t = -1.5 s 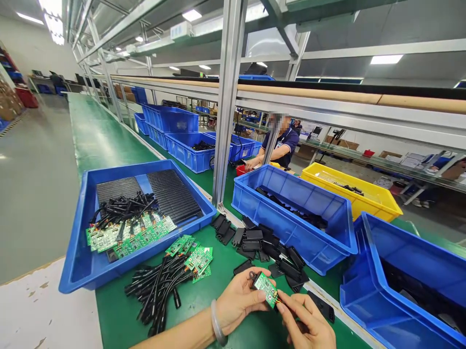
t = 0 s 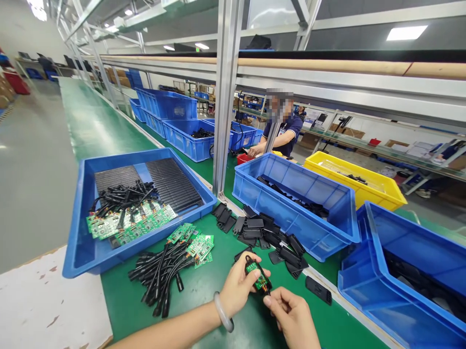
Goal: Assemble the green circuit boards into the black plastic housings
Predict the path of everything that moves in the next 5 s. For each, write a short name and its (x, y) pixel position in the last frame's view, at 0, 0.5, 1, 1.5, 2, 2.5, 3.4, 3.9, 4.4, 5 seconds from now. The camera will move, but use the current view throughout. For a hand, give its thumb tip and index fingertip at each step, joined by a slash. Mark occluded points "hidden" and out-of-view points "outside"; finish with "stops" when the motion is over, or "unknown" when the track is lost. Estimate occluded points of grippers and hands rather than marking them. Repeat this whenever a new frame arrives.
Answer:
green circuit board with cables: (258, 277) (256, 276) (261, 271) (291, 280) (266, 280) (262, 279) (257, 279) (256, 279) (254, 273) (267, 283)
black plastic housing base: (258, 275) (256, 274) (260, 272) (264, 287) (264, 282) (262, 280) (257, 279) (257, 278) (257, 275) (269, 284)
black plastic housing cover: (318, 290) (318, 290) (318, 290) (318, 290) (318, 290) (318, 290) (318, 290) (318, 290) (309, 288) (297, 285)
left hand: (263, 268)/(259, 262) (262, 269)/(258, 264) (269, 279)/(264, 260) (267, 295)/(271, 277) (272, 298)/(273, 265) (271, 293)/(272, 265) (264, 272)/(261, 269) (263, 272)/(260, 267) (264, 267)/(262, 269) (277, 307)/(271, 274)
right hand: (264, 294)/(271, 311) (264, 291)/(269, 309) (273, 287)/(271, 284) (303, 308)/(290, 287) (285, 313)/(274, 286) (278, 312)/(267, 283) (267, 302)/(277, 318) (265, 296)/(273, 317) (298, 291)/(294, 282) (301, 295)/(295, 279)

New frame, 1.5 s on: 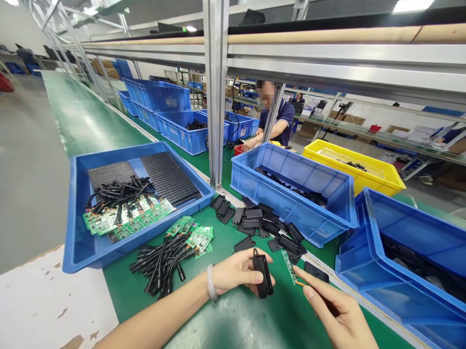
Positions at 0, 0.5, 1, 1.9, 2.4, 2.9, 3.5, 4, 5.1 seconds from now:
green circuit board with cables: (289, 267) (264, 268) (261, 267) (255, 267) (255, 267) (253, 261) (266, 271) (255, 259) hidden
black plastic housing base: (262, 274) (261, 270) (260, 268) (255, 267) (255, 266) (255, 263) (267, 271) (255, 261) (272, 286)
black plastic housing cover: (317, 272) (317, 272) (317, 272) (317, 272) (317, 272) (308, 272) (295, 271) (275, 276) (273, 284)
left hand: (264, 282)/(269, 265) (270, 285)/(271, 253) (269, 279)/(270, 253) (262, 260)/(259, 257) (261, 260)/(259, 255) (262, 256)/(261, 257) (275, 292)/(270, 262) (270, 275)/(263, 258) (283, 314)/(285, 288)
right hand: (300, 292)/(288, 273) (282, 297)/(272, 273) (276, 296)/(266, 271) (266, 288)/(276, 302) (263, 283)/(272, 302) (297, 277)/(292, 268) (299, 280)/(293, 265) (283, 277)/(276, 270) (282, 268)/(274, 264)

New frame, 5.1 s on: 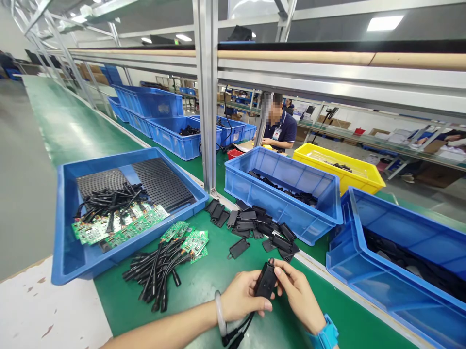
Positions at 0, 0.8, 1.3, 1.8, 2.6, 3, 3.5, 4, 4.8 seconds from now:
black plastic housing base: (266, 283) (263, 279) (309, 313) outside stops
black plastic housing cover: (267, 281) (263, 277) (309, 312) outside stops
green circuit board with cables: hidden hidden (192, 242) (216, 243) (275, 289) (268, 295) (260, 294) (260, 300) (257, 299)
black plastic housing base: (239, 248) (239, 248) (239, 248) (239, 248) (267, 295) (266, 293) (261, 295) (261, 301) (258, 301)
left hand: (277, 309)/(279, 285) (275, 302)/(275, 271) (199, 272)/(209, 258) (204, 269)/(211, 265) (269, 309)/(272, 276) (266, 301)/(273, 273) (270, 291)/(266, 284) (269, 295)/(266, 285) (265, 297)/(263, 290)

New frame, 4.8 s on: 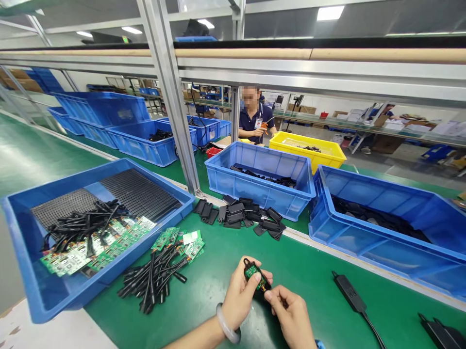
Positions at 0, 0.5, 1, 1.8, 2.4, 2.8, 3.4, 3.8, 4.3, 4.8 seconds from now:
green circuit board with cables: (255, 276) (254, 268) (253, 265) hidden hidden hidden hidden hidden hidden hidden
black plastic housing base: (255, 276) (253, 269) (253, 266) (264, 287) (269, 290) (310, 280) (337, 288) stops
black plastic housing cover: hidden hidden (276, 240) (264, 284) (269, 288) (310, 279) (337, 288) stops
green circuit board with cables: hidden hidden hidden hidden hidden hidden (172, 239) (291, 261) (288, 262) (273, 278)
black plastic housing base: hidden hidden hidden hidden hidden hidden (266, 234) (266, 234) (271, 242) (268, 273)
left hand: (261, 272)/(259, 267) (261, 263)/(261, 263) (266, 278)/(261, 261) (276, 301)/(277, 282) (278, 310)/(270, 266) (261, 310)/(268, 274) (160, 256)/(161, 249) (255, 246)/(263, 239) (262, 247)/(272, 237) (273, 288)/(275, 264)
right hand: (266, 288)/(272, 309) (275, 267)/(273, 274) (275, 240)/(282, 223) (267, 303)/(267, 270) (273, 283)/(270, 269) (309, 287)/(312, 267) (279, 289)/(274, 273) (292, 277)/(279, 272) (299, 285)/(296, 270) (293, 303)/(284, 285)

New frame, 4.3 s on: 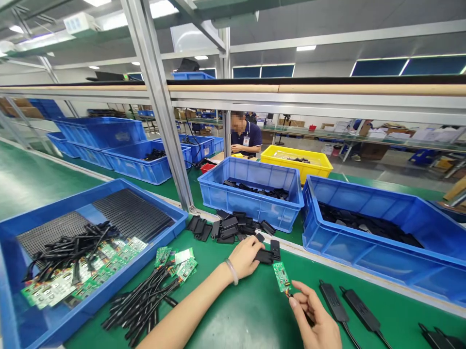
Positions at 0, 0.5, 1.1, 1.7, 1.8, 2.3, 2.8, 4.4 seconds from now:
green circuit board with cables: (281, 276) (265, 293) (257, 296) (255, 296) (254, 295) (253, 296) (248, 286) hidden
black plastic housing base: (264, 256) (259, 289) (256, 296) (255, 296) (253, 295) (252, 296) (248, 286) (266, 307)
black plastic housing cover: (275, 249) (275, 249) (275, 249) (275, 249) (275, 249) (275, 249) (274, 249) (267, 305)
left hand: (256, 262)/(266, 250) (264, 303)/(267, 278) (261, 286)/(261, 283) (255, 284)/(254, 280) (254, 283)/(253, 279) (255, 286)/(254, 283) (261, 301)/(253, 276) (278, 330)/(277, 302)
right hand: (292, 299)/(290, 284) (286, 320)/(275, 300) (272, 315)/(270, 310) (262, 312)/(264, 329) (262, 310)/(263, 329) (262, 307)/(267, 331) (276, 253)/(276, 250) (268, 301)/(269, 284)

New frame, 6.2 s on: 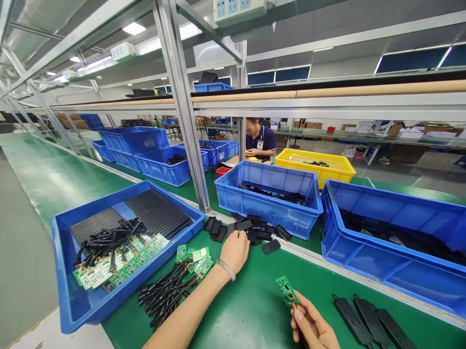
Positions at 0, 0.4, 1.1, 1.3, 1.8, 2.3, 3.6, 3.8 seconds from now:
green circuit board with cables: hidden (284, 290) (277, 296) (276, 297) (271, 296) (271, 297) (261, 281) (260, 279)
black plastic housing base: hidden (268, 285) (276, 296) (276, 296) (271, 296) (271, 296) (261, 282) (260, 279)
black plastic housing cover: (271, 246) (271, 246) (271, 246) (271, 246) (271, 246) (271, 246) (271, 246) (260, 253)
left hand: (247, 242)/(248, 243) (279, 292)/(278, 286) (282, 307)/(277, 283) (283, 305)/(279, 285) (276, 288)/(276, 289) (275, 287)/(273, 286) (273, 291)/(267, 276) (273, 295)/(263, 272)

